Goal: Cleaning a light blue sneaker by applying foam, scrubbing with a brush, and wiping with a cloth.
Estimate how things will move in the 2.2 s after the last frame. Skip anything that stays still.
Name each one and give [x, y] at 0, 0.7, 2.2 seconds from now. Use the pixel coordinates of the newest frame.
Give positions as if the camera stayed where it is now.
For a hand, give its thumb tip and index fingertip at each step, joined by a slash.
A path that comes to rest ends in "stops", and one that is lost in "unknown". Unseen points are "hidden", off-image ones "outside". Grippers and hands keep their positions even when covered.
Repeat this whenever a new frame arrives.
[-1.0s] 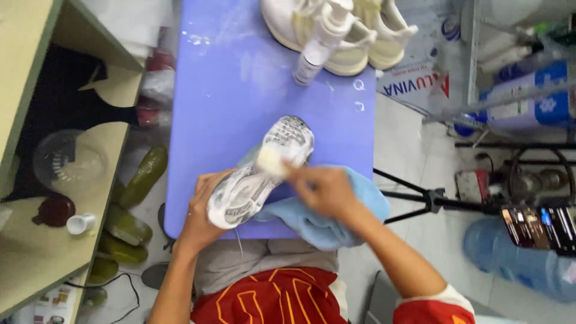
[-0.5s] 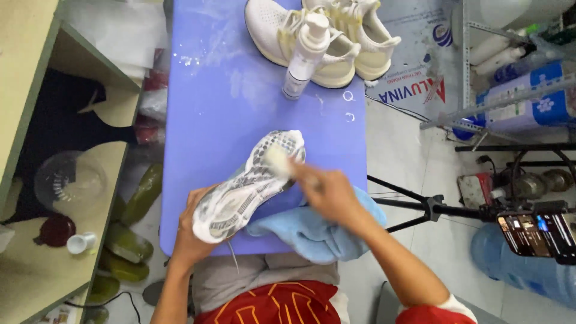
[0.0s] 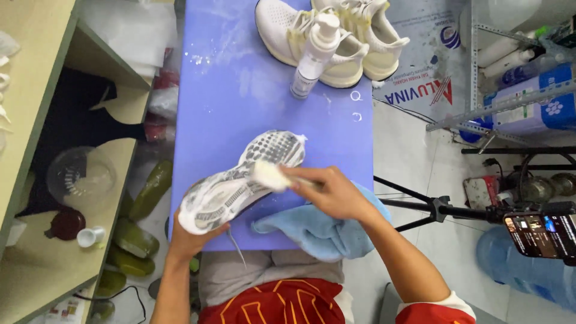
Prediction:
light blue sneaker: [241, 183] [205, 178] [230, 182]
cream scrubbing brush: [283, 178] [286, 179] [334, 136]
left hand: [234, 225]/[209, 188] [175, 225]/[162, 185] [223, 226]/[202, 195]
right hand: [298, 171]/[288, 160] [299, 177]/[285, 168] [346, 153]/[352, 133]

